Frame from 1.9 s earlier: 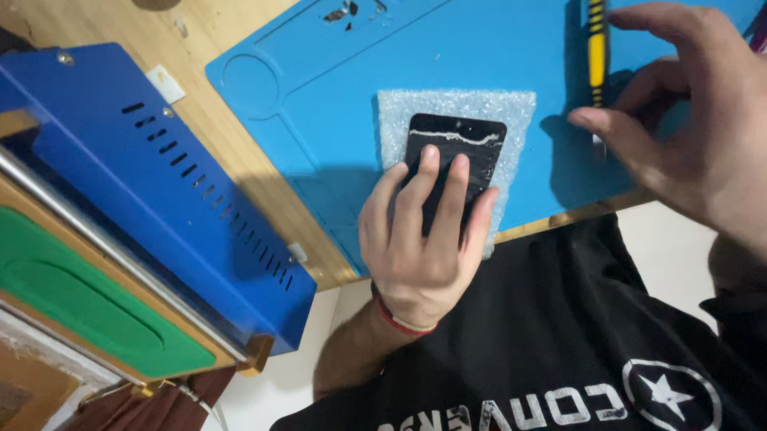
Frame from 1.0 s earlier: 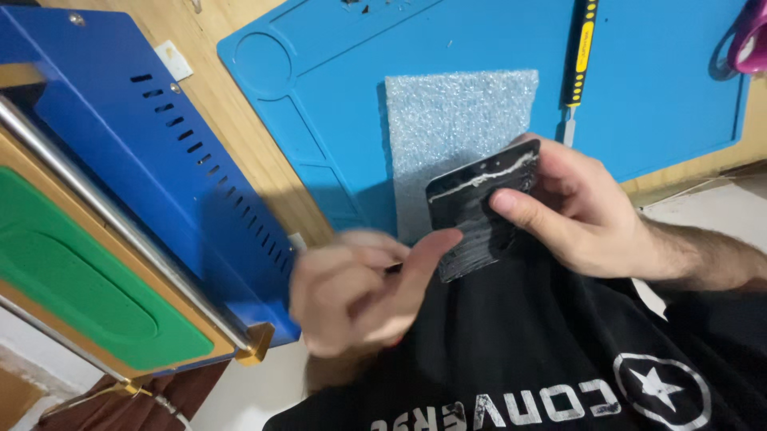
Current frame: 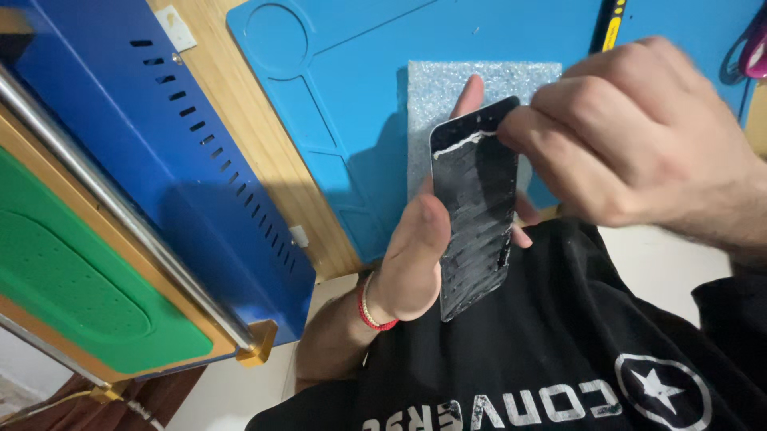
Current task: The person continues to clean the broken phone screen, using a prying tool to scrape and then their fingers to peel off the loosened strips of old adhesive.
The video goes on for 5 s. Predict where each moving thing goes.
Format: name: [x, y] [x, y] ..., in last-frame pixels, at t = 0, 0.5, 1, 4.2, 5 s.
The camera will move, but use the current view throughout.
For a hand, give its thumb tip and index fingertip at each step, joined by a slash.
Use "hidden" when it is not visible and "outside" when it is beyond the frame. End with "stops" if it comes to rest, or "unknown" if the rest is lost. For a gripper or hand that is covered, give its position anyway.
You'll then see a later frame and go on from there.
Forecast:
black phone screen: [475, 210] [451, 200] [446, 196] [454, 192] [469, 182]
strip of old whitish adhesive: [472, 139] [451, 129] [450, 128] [440, 131] [448, 114]
left hand: [432, 205]/[471, 94] [408, 159]/[466, 99] [408, 151]/[467, 101] [405, 166]/[474, 77] [425, 140]/[474, 71]
right hand: [515, 134]/[522, 113] [490, 125]/[494, 96] [506, 106]/[494, 98] outside [474, 80]/[495, 96]

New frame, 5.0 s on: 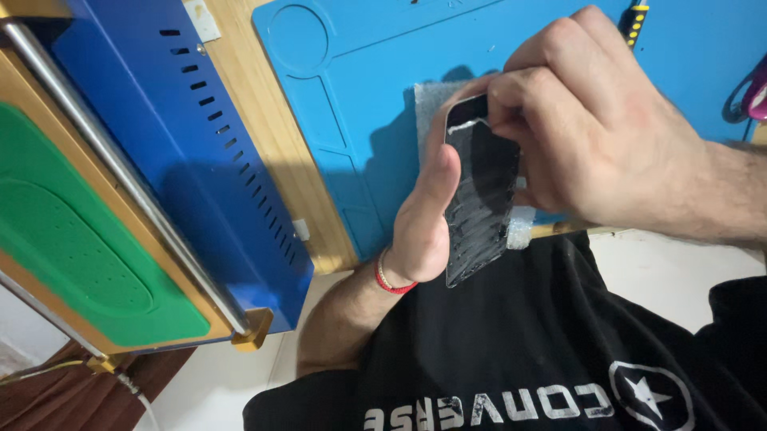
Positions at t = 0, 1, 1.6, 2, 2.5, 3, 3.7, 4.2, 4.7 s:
black phone screen: [482, 192] [480, 185] [485, 193] [487, 188] [491, 196] [493, 186] [497, 190] [498, 184] [492, 180]
strip of old whitish adhesive: [467, 123] [471, 119] [471, 125] [477, 117] [479, 121] [488, 112] [492, 113] [487, 112] [493, 100]
left hand: [444, 148]/[496, 84] [446, 148]/[497, 81] [451, 153]/[498, 81] [451, 145]/[497, 86] [454, 147]/[509, 88] [458, 142]/[519, 86] [457, 142]/[521, 57] [461, 137]/[503, 78] [449, 133]/[503, 80]
right hand: [496, 92]/[515, 110] [533, 88]/[538, 79] [490, 123]/[505, 104] [501, 130]/[501, 82] [479, 187]/[505, 109] [544, 70]/[547, 89] [495, 125]/[523, 114] [513, 88]/[523, 99] [530, 77]/[526, 84]

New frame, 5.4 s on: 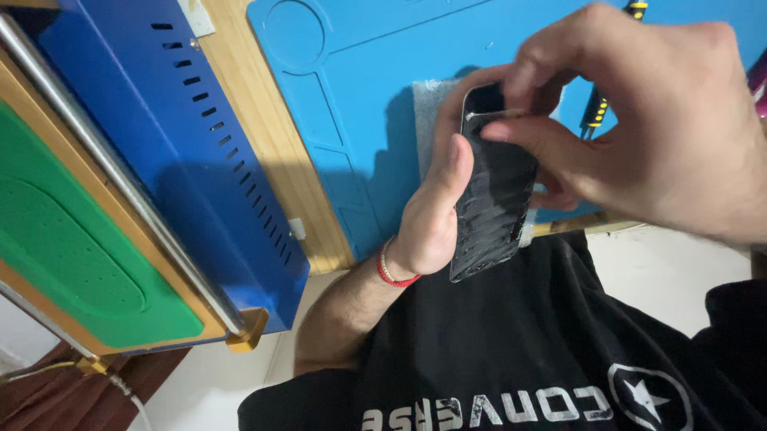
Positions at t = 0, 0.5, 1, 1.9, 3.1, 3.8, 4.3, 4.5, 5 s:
black phone screen: [495, 183] [496, 178] [493, 188] [498, 202] [511, 188] [503, 183] [508, 183] [503, 181] [484, 170]
strip of old whitish adhesive: [494, 114] [489, 106] [476, 82] [453, 35] stops
left hand: [458, 140]/[510, 80] [465, 134]/[514, 82] [444, 155]/[517, 92] [467, 170]/[508, 86] [484, 148]/[536, 82] [467, 131]/[514, 83] [446, 144]/[531, 87] [516, 185]/[524, 62] [502, 173]/[523, 145]
right hand: [484, 122]/[522, 87] [515, 67]/[519, 90] [545, 83]/[559, 74] [504, 128]/[508, 117] [515, 170]/[520, 90] [553, 91]/[504, 104] [602, 26]/[586, 34] [549, 93]/[559, 79] [505, 123]/[504, 108]

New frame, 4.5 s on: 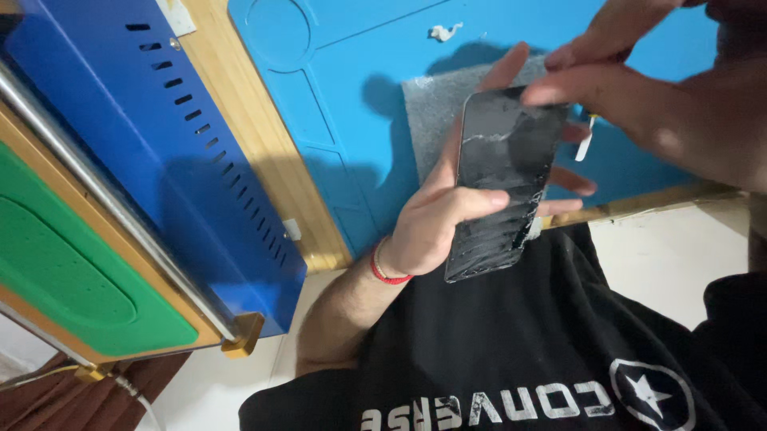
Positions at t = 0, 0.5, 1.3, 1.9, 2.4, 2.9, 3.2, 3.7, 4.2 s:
black phone screen: [501, 180] [481, 169] [482, 172] [490, 175] [487, 173] [491, 180] [497, 180] [498, 172] [494, 164]
left hand: [514, 184]/[520, 55] [499, 172]/[521, 143] [493, 153]/[515, 134] [507, 158]/[521, 135] [504, 156]/[522, 124] [499, 164]/[514, 122] [504, 160]/[511, 142] [508, 155]/[515, 132] [504, 148]/[514, 123]
right hand: [547, 86]/[558, 71] [499, 123]/[499, 106] [599, 47]/[542, 69] [495, 104]/[510, 109] [571, 53]/[543, 100] [489, 162]/[510, 141] [488, 124]/[491, 103] [513, 76]/[523, 97] [540, 46]/[516, 82]

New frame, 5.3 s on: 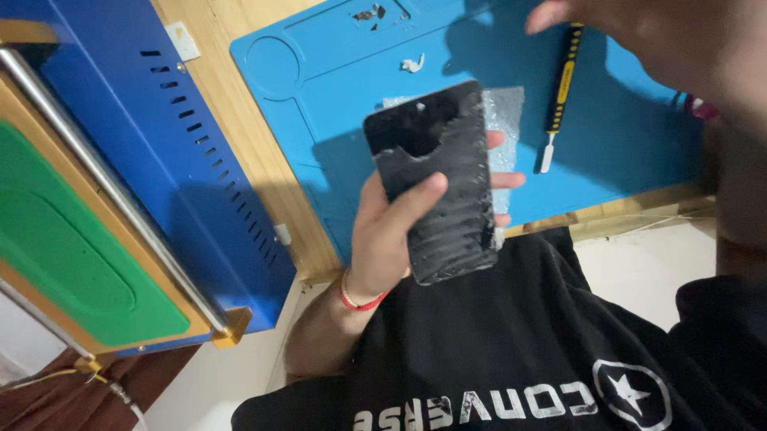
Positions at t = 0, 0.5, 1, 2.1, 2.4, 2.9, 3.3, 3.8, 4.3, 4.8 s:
black phone screen: [439, 186] [447, 187] [445, 182] [437, 188] [434, 186] [436, 188] [429, 190] [424, 178] [425, 156] [438, 173]
yellow and black prying tool: [564, 81] [564, 81] [564, 81] [564, 81] [564, 81] [564, 81] [564, 81] [564, 81] [567, 80] [653, 99]
left hand: [442, 178]/[473, 126] [458, 178]/[418, 116] [447, 181]/[380, 115] [403, 142]/[403, 137] [402, 142]/[402, 138] [406, 142]/[403, 137] [399, 142]/[396, 136] [428, 104]/[412, 78] [467, 144]/[381, 108] [478, 181]/[418, 123]

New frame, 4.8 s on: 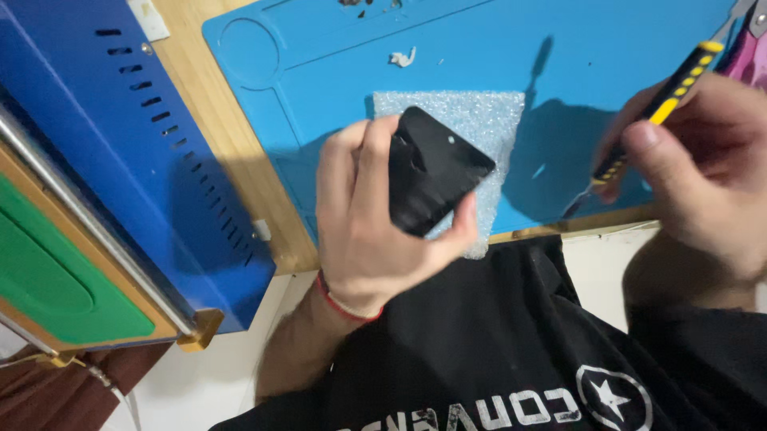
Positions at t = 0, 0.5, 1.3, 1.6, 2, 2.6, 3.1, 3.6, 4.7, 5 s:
black phone screen: [419, 180] [394, 182] [440, 192] [431, 199] [427, 186] stops
yellow and black prying tool: [659, 113] [660, 136] [655, 134] [649, 133] [602, 120] [595, 108] [611, 118] [589, 131] [601, 130] [608, 128]
left hand: [463, 189]/[400, 125] [433, 195]/[351, 110] [501, 224]/[401, 140] [467, 213]/[406, 160] [485, 234]/[472, 194] [458, 204]/[470, 192] [462, 201]/[474, 191] [460, 201]/[473, 192] [460, 209]/[473, 193] [458, 208]/[472, 194]
right hand: [623, 127]/[606, 145] [645, 158]/[621, 144] [634, 150]/[625, 149] [645, 142]/[629, 160] [561, 140]/[576, 106] [547, 118]/[588, 97] [552, 117]/[601, 102] [525, 135]/[575, 119] [536, 135]/[578, 119] [547, 131]/[587, 115]

